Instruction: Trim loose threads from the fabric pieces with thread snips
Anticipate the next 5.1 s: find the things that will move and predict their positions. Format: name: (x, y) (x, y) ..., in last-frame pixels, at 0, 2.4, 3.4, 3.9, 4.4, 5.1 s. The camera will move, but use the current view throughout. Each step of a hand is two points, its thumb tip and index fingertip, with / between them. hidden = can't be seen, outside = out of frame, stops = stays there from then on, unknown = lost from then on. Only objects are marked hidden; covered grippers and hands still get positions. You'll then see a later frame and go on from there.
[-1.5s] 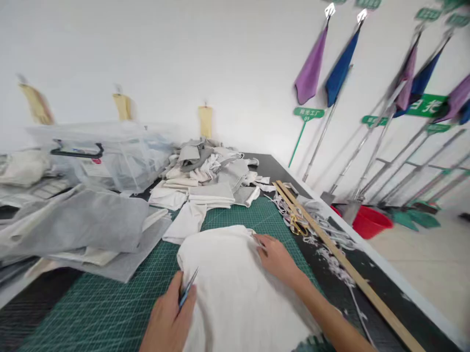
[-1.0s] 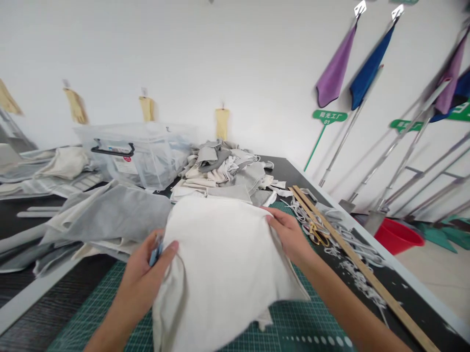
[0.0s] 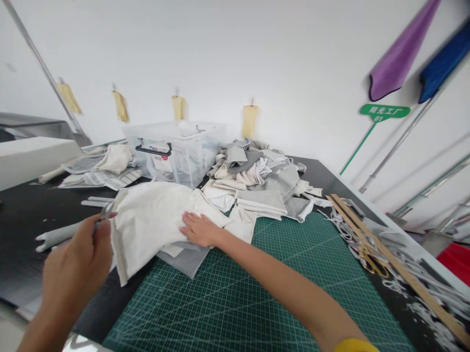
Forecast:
gray folded fabric piece: (236, 154) hidden (296, 301) (296, 305) (298, 307) (302, 295)
blue thread snips: (101, 217) (248, 272) (238, 249) (264, 256) (264, 257) (267, 253)
left hand: (107, 226)/(105, 220) (257, 274)/(261, 282) (251, 259)/(250, 246) (284, 266)/(274, 251) (278, 273)/(265, 262) (280, 259)/(275, 253)

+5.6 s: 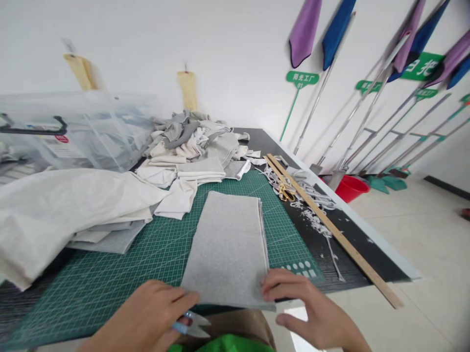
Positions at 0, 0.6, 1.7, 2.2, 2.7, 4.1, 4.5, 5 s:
gray folded fabric piece: (229, 247) (232, 247) (230, 241) (226, 241) (226, 242) (221, 231) (224, 225) (223, 226)
blue thread snips: (189, 326) (199, 275) (198, 279) (182, 229) hidden (208, 275) (249, 240) (257, 241)
left hand: (176, 321)/(200, 303) (199, 276)/(207, 249) (197, 282)/(209, 258) (172, 228)/(188, 217) unknown
right hand: (279, 313)/(265, 299) (264, 240)/(260, 229) (259, 224)/(256, 217) (250, 260)/(243, 255) (295, 237)/(287, 223) (266, 250)/(260, 245) (267, 245)/(263, 242) (268, 243)/(267, 237)

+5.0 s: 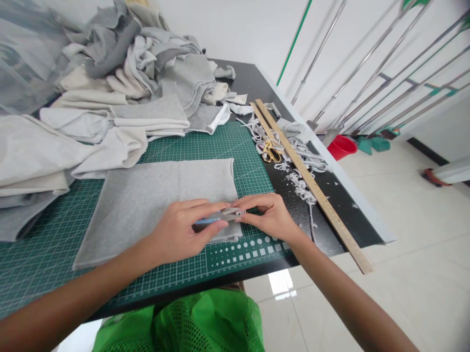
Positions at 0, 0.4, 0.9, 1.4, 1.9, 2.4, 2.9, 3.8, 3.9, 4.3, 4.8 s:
gray folded fabric piece: (165, 200) (163, 201) (162, 203) (160, 204) (159, 205) (173, 202) (183, 210) (181, 203) (179, 205) (179, 202) (183, 200)
blue thread snips: (219, 217) (218, 218) (220, 217) (221, 217) (217, 215) (235, 201) (253, 189) (222, 200) (221, 209) (219, 213) (214, 212)
left hand: (223, 224)/(230, 208) (224, 224)/(230, 207) (224, 224)/(230, 207) (225, 222)/(230, 209) (225, 218)/(232, 214) (245, 202)/(246, 206) (262, 189)/(257, 195) (232, 205)/(234, 201) (230, 213)/(234, 207) (228, 219)/(233, 211) (228, 217)/(233, 210)
right hand: (233, 220)/(232, 212) (233, 221)/(234, 212) (234, 219)/(235, 211) (233, 220)/(234, 213) (231, 217)/(233, 212) (244, 200)/(250, 198) (260, 190)/(258, 191) (255, 206)/(256, 197) (258, 210)/(257, 199) (262, 215)/(256, 207) (268, 216)/(262, 208)

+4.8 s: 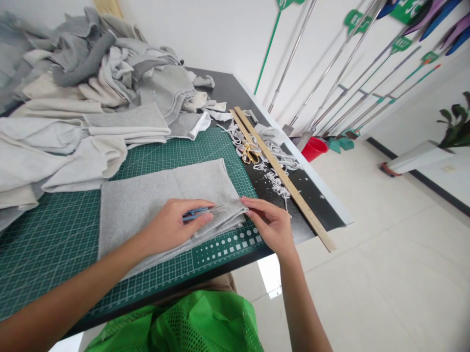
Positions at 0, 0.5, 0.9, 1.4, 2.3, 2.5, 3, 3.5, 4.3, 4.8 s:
gray folded fabric piece: (167, 203) (170, 201) (169, 202) (168, 202) (167, 203) (167, 204) (170, 217) (169, 216) (170, 214) (177, 208)
blue thread snips: (199, 212) (199, 212) (200, 212) (199, 213) (201, 212) (203, 212) (191, 201) (216, 219) (218, 222) (225, 224)
left hand: (212, 215)/(217, 209) (212, 215)/(216, 207) (211, 215)/(216, 208) (212, 215)/(216, 208) (212, 215)/(217, 208) (211, 214)/(218, 208) (197, 202)/(207, 197) (222, 223)/(228, 209) (219, 228)/(230, 209) (222, 229)/(240, 206)
right hand: (248, 211)/(242, 204) (251, 209)/(246, 206) (254, 207)/(248, 203) (247, 224)/(243, 211) (244, 214)/(234, 222) (241, 212)/(228, 215) (234, 210)/(228, 212) (236, 210)/(231, 213) (234, 217)/(235, 213) (236, 220)/(235, 221)

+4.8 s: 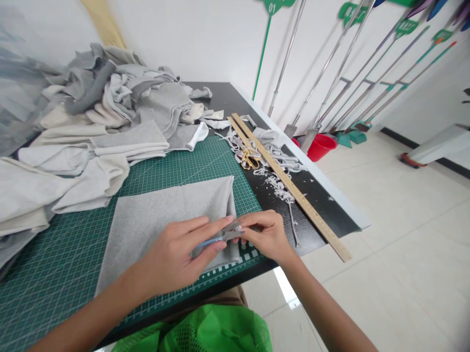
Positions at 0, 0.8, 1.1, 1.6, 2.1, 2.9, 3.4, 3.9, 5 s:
gray folded fabric piece: (169, 225) (171, 224) (173, 222) (177, 222) (185, 231) (174, 231) (172, 227) (177, 228) (172, 226)
blue thread snips: (220, 238) (225, 237) (228, 235) (225, 226) (232, 210) (192, 225) (208, 235) (201, 224) (200, 224)
left hand: (218, 243)/(234, 218) (221, 243)/(237, 219) (224, 241)/(240, 221) (230, 227)/(246, 219) (248, 211)/(246, 230) (210, 228)/(217, 216) (210, 244)/(220, 223) (200, 229)/(212, 216) (196, 230)/(210, 217)
right hand: (231, 234)/(231, 234) (233, 235)/(234, 235) (233, 236)/(232, 236) (235, 228)/(238, 230) (244, 215)/(243, 218) (244, 220)/(242, 215) (241, 217)/(235, 212) (253, 230)/(252, 218) (240, 234)/(233, 241)

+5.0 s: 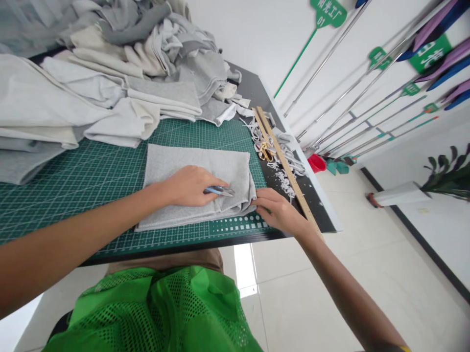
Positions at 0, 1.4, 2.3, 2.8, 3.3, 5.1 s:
blue thread snips: (219, 191) (240, 212) (241, 209) (243, 207) (247, 206) (222, 176)
left hand: (216, 194)/(228, 187) (240, 215)/(251, 198) (242, 212)/(249, 197) (241, 211)/(249, 196) (240, 210)/(249, 198) (229, 184)/(230, 179)

